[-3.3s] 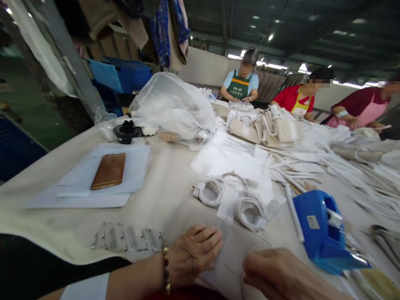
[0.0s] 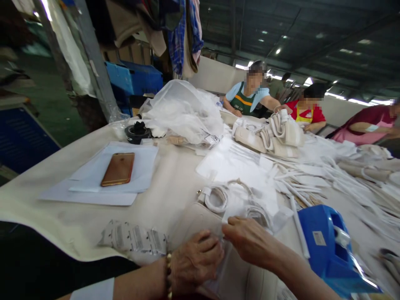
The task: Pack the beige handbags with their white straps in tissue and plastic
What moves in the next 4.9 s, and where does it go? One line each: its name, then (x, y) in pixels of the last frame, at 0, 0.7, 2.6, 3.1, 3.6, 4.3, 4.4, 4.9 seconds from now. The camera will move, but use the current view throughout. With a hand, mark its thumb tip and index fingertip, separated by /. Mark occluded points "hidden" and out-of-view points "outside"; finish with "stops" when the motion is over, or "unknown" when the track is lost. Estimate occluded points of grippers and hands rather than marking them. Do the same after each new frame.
beige handbag with wrapped straps: (222, 250) (217, 242) hidden hidden (223, 220) (217, 224) stops
brown cardboard hang tag: hidden hidden (344, 218) outside outside (357, 278) (348, 270) (315, 246)
thin tag string: hidden hidden hidden hidden hidden hidden (272, 271) (272, 263)
left hand: (221, 276)/(225, 255) (218, 262)/(219, 260) unknown
right hand: (230, 234)/(226, 240) (231, 235)/(219, 226) (343, 218)/(349, 223) outside outside (378, 287)/(348, 271) (369, 280)/(343, 267) (328, 249)/(311, 245)

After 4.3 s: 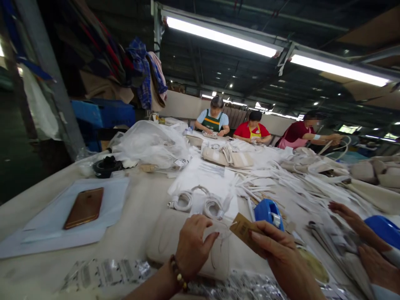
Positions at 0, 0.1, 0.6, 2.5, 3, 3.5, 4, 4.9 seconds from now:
brown cardboard hang tag: (248, 233) (245, 231) (238, 225) hidden hidden hidden hidden hidden
thin tag string: hidden (215, 252) (214, 246) hidden (217, 219) (212, 188) (207, 189) (211, 185)
left hand: (215, 232)/(214, 229) (213, 227)/(208, 236) (226, 229)/(225, 233) (240, 257)/(238, 269) (216, 208)/(217, 208) unknown
right hand: (252, 233)/(247, 232) (250, 232)/(245, 231) (242, 224)/(238, 226) unknown

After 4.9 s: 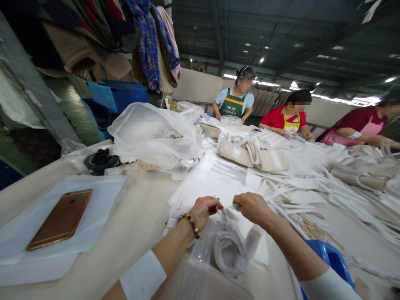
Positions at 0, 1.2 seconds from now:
right hand: (240, 205)/(237, 209) (233, 198)/(231, 200)

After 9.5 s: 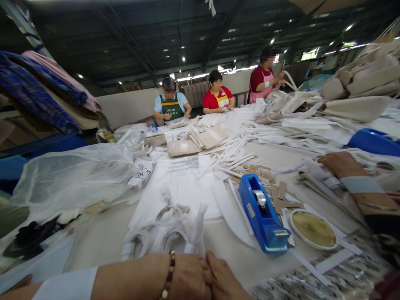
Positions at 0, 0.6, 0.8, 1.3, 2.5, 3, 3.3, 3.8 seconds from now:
beige handbag with wrapped straps: (161, 262) (149, 298) (155, 296) (155, 297) (160, 273) (173, 269) (168, 275) (121, 293)
white tissue strip: (233, 212) (233, 212) (233, 212) (233, 212) (233, 212) (223, 203) (223, 186) outside
right hand: (203, 264)/(199, 267) (210, 250)/(205, 237) (204, 233)/(193, 223) outside (201, 274)/(204, 232) (222, 224)/(224, 210) (226, 213)/(230, 198) (89, 298)/(95, 290)

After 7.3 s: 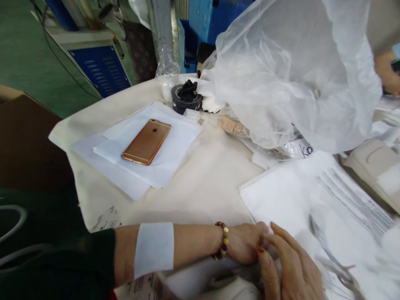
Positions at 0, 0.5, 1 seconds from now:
beige handbag with wrapped straps: (231, 282) (240, 284) (248, 287)
white tissue strip: hidden (218, 258) (216, 277)

